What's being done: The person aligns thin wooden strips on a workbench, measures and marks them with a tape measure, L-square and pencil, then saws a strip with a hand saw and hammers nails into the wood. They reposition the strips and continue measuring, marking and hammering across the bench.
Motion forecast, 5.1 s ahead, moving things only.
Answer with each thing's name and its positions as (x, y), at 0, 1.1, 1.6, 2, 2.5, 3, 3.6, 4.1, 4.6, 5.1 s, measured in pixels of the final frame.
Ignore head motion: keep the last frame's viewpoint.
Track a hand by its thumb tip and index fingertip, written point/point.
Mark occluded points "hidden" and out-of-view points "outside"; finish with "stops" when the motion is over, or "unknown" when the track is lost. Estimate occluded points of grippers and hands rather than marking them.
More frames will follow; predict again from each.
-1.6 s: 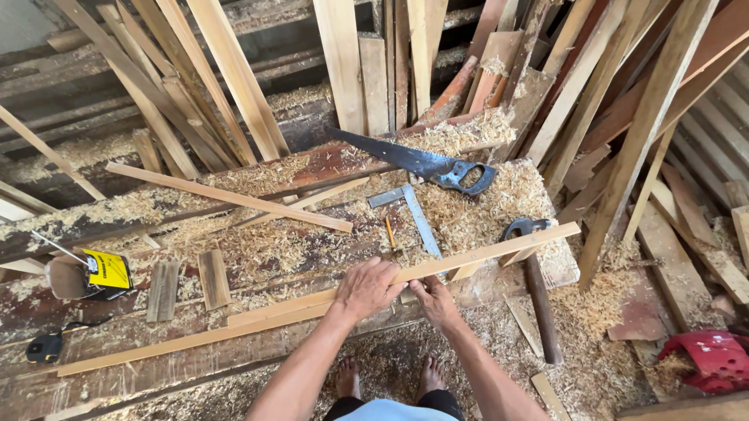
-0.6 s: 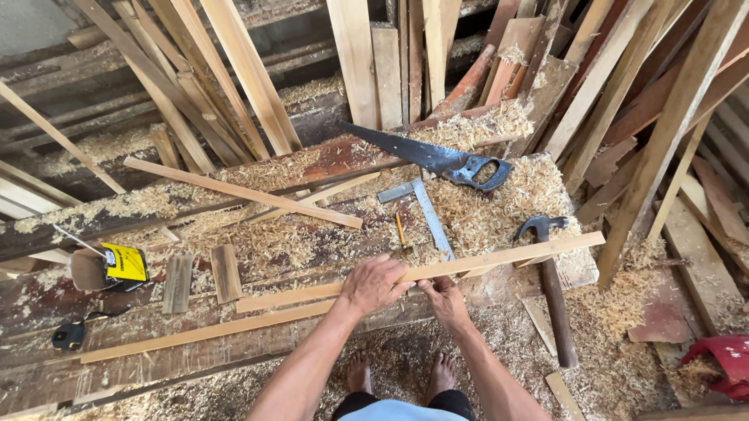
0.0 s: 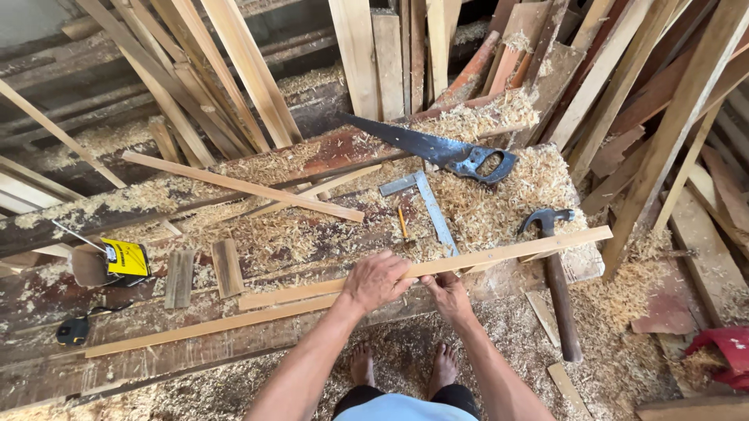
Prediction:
claw hammer with wooden handle: (557, 284) (557, 284) (557, 284) (557, 284) (557, 284) (557, 284) (557, 284) (555, 267) (670, 305) (478, 318)
left hand: (411, 278)/(402, 271) (413, 250)/(410, 224) (408, 238)/(413, 231) (402, 245)/(398, 204) (413, 250)/(405, 206) (416, 240)/(417, 245) (426, 266)/(428, 267) (416, 267)/(420, 266) (421, 265)/(423, 266) (425, 262)/(427, 266)
right hand: (420, 276)/(423, 273) (418, 255)/(416, 255) (424, 240)/(420, 240) (412, 252)/(409, 252) (411, 250)/(414, 259) (422, 241)/(422, 244) (475, 231)/(467, 218) (552, 296)/(567, 294) (621, 316)/(627, 317) (480, 341)/(484, 333)

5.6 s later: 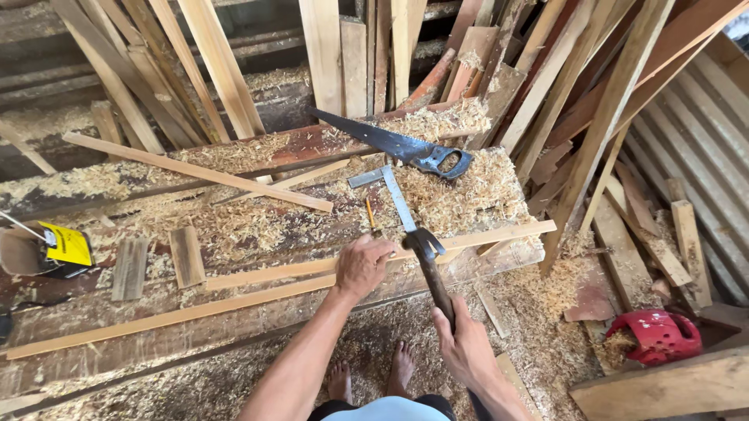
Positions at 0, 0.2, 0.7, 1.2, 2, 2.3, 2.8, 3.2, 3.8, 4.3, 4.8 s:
long wooden strip with short blocks attached: (392, 253) (393, 253) (392, 253) (393, 252) (390, 255) (392, 254) (392, 254) (395, 249) (379, 217) (357, 212) (314, 201)
claw hammer with wooden handle: (439, 292) (438, 293) (435, 284) (437, 284) (493, 297) (501, 293) (424, 287) (433, 285) (382, 296) (256, 241) (277, 267)
short brown wooden block: (187, 256) (187, 256) (187, 256) (187, 256) (187, 256) (187, 256) (187, 256) (187, 256) (187, 256) (187, 256) (270, 266)
left hand: (390, 249)/(394, 252) (391, 250)/(394, 254) (389, 249)/(392, 254) (385, 258)/(374, 262) (388, 262)/(379, 262) (390, 261)/(381, 261) (393, 261)/(384, 261) (399, 262)/(383, 248) (308, 240)/(323, 229) (313, 236)/(319, 223) (199, 216)/(200, 219)
right hand: (437, 310)/(440, 312) (439, 319)/(441, 309) (436, 307)/(443, 299) (438, 306)/(445, 306) (452, 317)/(454, 307) (479, 325)/(477, 315) (431, 315)/(436, 313) (435, 312)/(444, 310) (395, 307)/(402, 289) (283, 285)/(291, 258) (200, 286)/(218, 260)

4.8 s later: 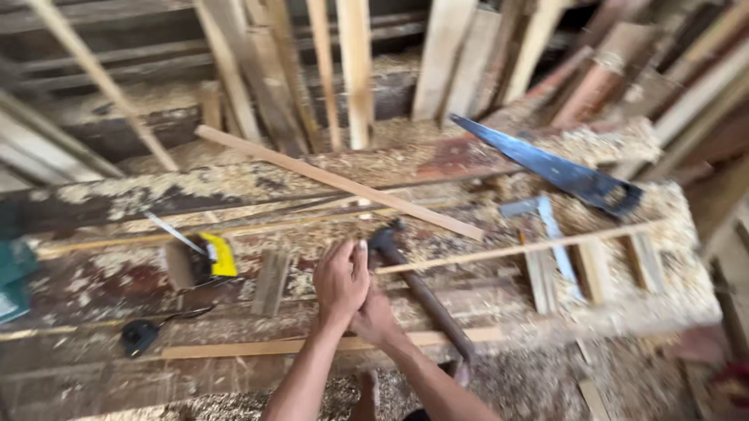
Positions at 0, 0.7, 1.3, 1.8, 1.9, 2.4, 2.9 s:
long wooden strip with short blocks attached: (515, 249) (547, 266) (641, 285) (648, 290) (650, 289) (652, 291) (656, 296)
short brown wooden block: (427, 301) (563, 335) (582, 304) hidden hidden hidden hidden
left hand: (363, 243)/(360, 244) (475, 294)/(457, 285) (563, 304)/(557, 287) (565, 301)/(560, 288) (565, 300)/(560, 288) (564, 299)/(557, 289) (559, 297)/(557, 293)
right hand: (340, 307)/(352, 278) (533, 342)/(550, 313) (560, 302)/(552, 288) (568, 295)/(553, 284) (568, 294)/(554, 284) (566, 295)/(550, 285) (531, 331)/(527, 330)

